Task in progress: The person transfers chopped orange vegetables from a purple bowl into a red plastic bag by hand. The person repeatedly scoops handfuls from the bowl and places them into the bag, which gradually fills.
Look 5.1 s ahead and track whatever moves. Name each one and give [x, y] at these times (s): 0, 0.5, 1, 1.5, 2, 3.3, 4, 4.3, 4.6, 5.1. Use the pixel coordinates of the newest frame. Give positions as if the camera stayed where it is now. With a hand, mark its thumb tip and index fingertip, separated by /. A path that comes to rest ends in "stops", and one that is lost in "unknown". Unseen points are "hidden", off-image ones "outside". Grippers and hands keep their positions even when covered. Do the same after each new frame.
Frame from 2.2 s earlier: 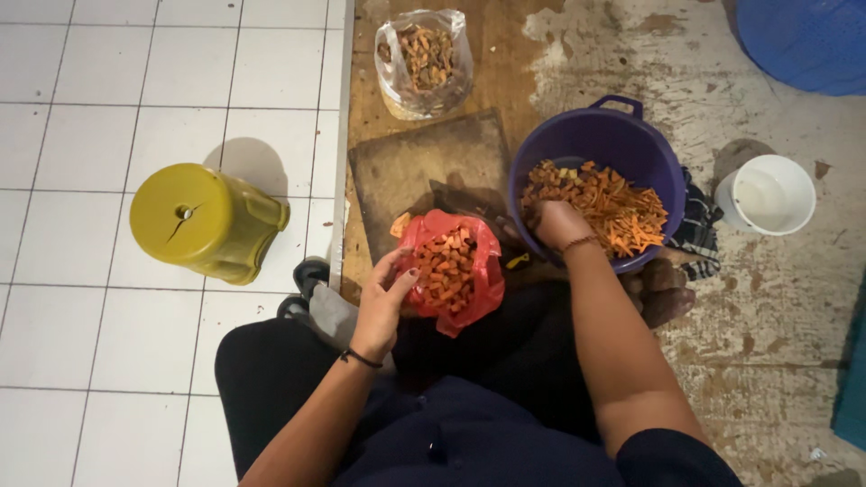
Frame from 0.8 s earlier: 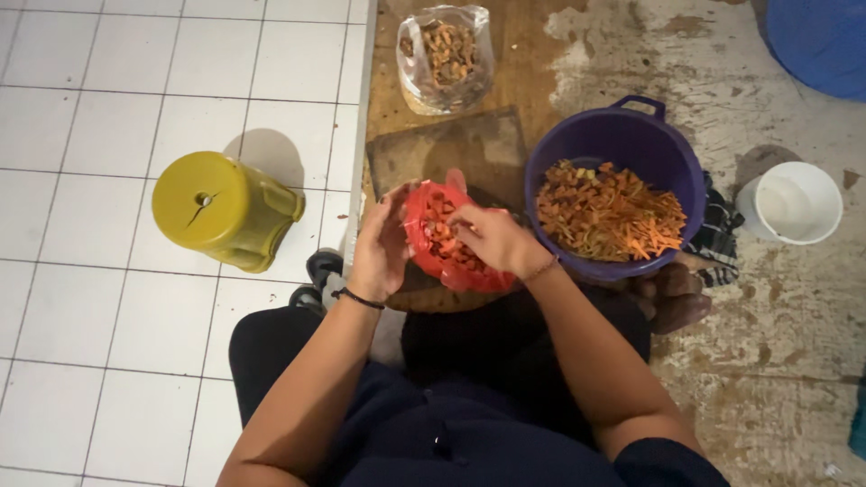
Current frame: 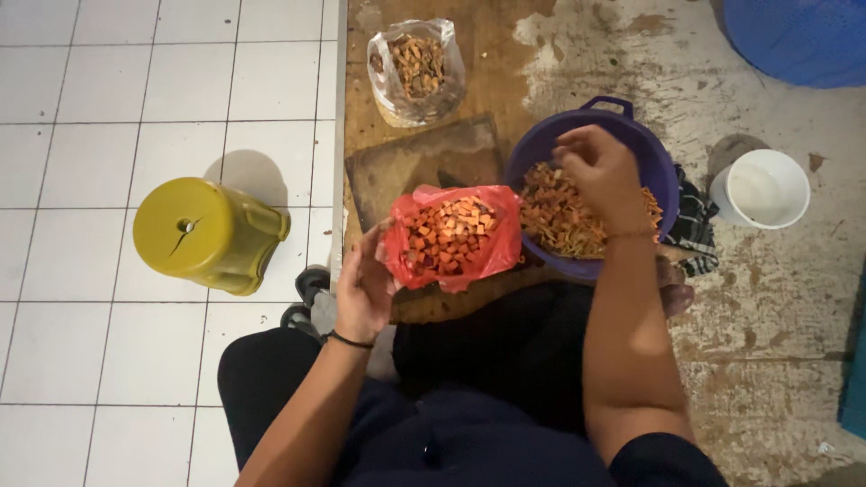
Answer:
handful of diced carrots: hidden hidden hidden hidden hidden hidden hidden hidden [559, 179] [448, 239]
right hand: [556, 166]/[551, 155] [526, 214]/[529, 201] [548, 192]/[543, 186] [490, 211]/[480, 198] [533, 198]/[534, 190] [536, 177]/[545, 167] [527, 193]/[532, 184] [530, 192]/[539, 185] [561, 173]/[559, 168] [459, 240]/[449, 223]

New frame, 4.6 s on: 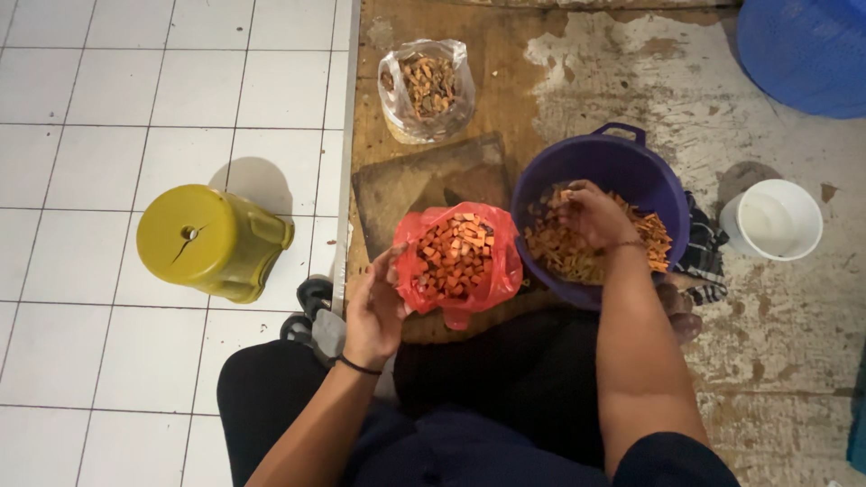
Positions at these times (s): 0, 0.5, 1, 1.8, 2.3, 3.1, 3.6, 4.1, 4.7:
handful of diced carrots: [568, 199] [456, 258] hidden hidden hidden hidden hidden hidden hidden
right hand: [570, 193]/[568, 188] [467, 260]/[457, 242] [552, 204]/[551, 193] [532, 217]/[534, 207] [532, 226]/[530, 220] [458, 250]/[454, 236] [551, 212]/[557, 202] [550, 214]/[552, 203] [549, 197]/[553, 186]

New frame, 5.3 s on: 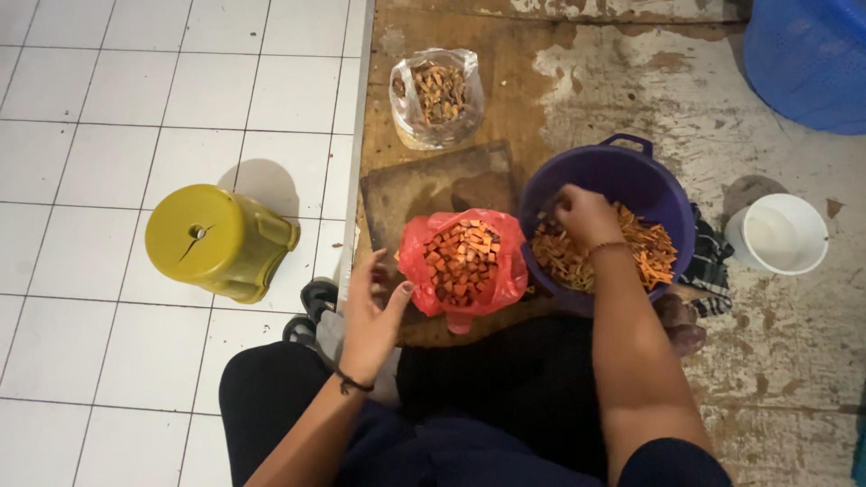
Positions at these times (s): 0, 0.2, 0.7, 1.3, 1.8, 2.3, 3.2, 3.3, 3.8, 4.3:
handful of diced carrots: [563, 199] [569, 198] [582, 195] [558, 198] hidden hidden hidden hidden [577, 191] hidden
left hand: [409, 284]/[388, 250] [519, 377]/[542, 355] unknown
right hand: [553, 205]/[554, 196] [549, 207]/[550, 200] [586, 195]/[585, 187] [564, 182]/[561, 170] [567, 202]/[561, 188] [560, 198]/[568, 191] [593, 204]/[593, 196] [581, 210]/[593, 206] [582, 185]/[582, 174] [564, 211]/[566, 206]

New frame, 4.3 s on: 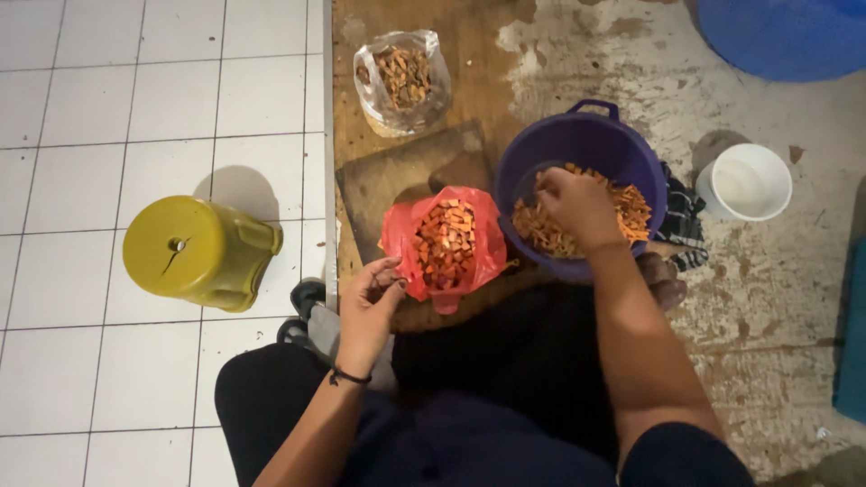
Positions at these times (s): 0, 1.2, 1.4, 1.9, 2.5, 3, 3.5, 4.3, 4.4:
handful of diced carrots: hidden hidden hidden hidden hidden [569, 178] [550, 191] [505, 222] [455, 259]
left hand: [402, 285]/[398, 263] [393, 297]/[386, 272] [368, 303]/[364, 280] [382, 313]/[382, 294] [388, 319]/[383, 300] [387, 319]/[381, 303] [391, 321]/[387, 305] [423, 312]/[385, 262] [431, 294]/[398, 249]
right hand: [538, 191]/[540, 187] [493, 234]/[485, 223] [579, 172]/[576, 165] [559, 194]/[563, 173] [545, 191]/[544, 178] [577, 168]/[573, 158] [530, 187]/[533, 172] [511, 229]/[505, 216] [465, 264]/[459, 248]

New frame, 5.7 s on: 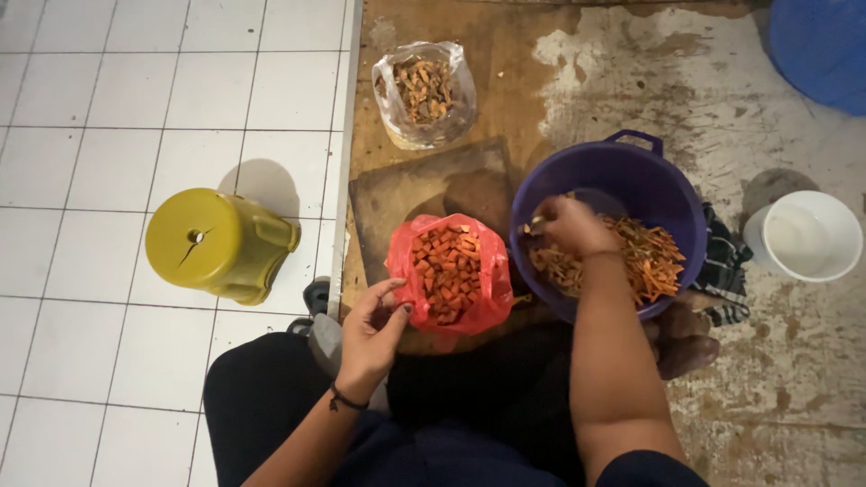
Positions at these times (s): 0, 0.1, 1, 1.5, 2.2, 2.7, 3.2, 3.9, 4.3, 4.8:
handful of diced carrots: [530, 226] [545, 213] [536, 219] [531, 223] [525, 224] hidden hidden hidden [511, 227] [451, 263]
right hand: [537, 226]/[538, 219] [542, 216]/[544, 212] [542, 234]/[537, 217] [535, 229]/[530, 221] [529, 219]/[522, 216] [550, 188]/[548, 181] [546, 209]/[549, 200] [550, 202]/[558, 195] [516, 245]/[521, 227] [453, 273]/[441, 256]

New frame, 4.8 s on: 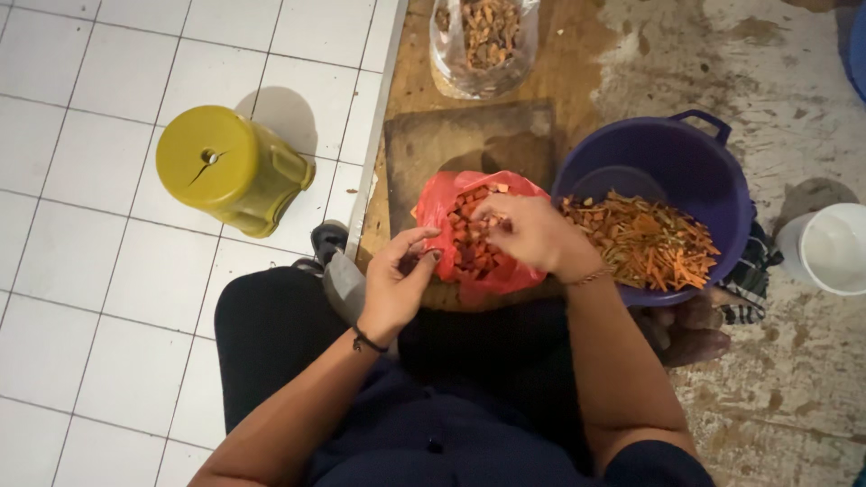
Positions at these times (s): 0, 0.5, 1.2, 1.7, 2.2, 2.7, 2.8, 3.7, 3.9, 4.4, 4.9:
right hand: [491, 235]/[481, 216] [592, 206]/[597, 193] [567, 207]/[568, 192] [570, 209]/[566, 205] [527, 233]/[522, 211] [595, 208]/[589, 185] [607, 195]/[599, 178] [581, 210]/[583, 191] [575, 199]/[582, 195] [572, 196]/[577, 191] [568, 210]/[571, 192]

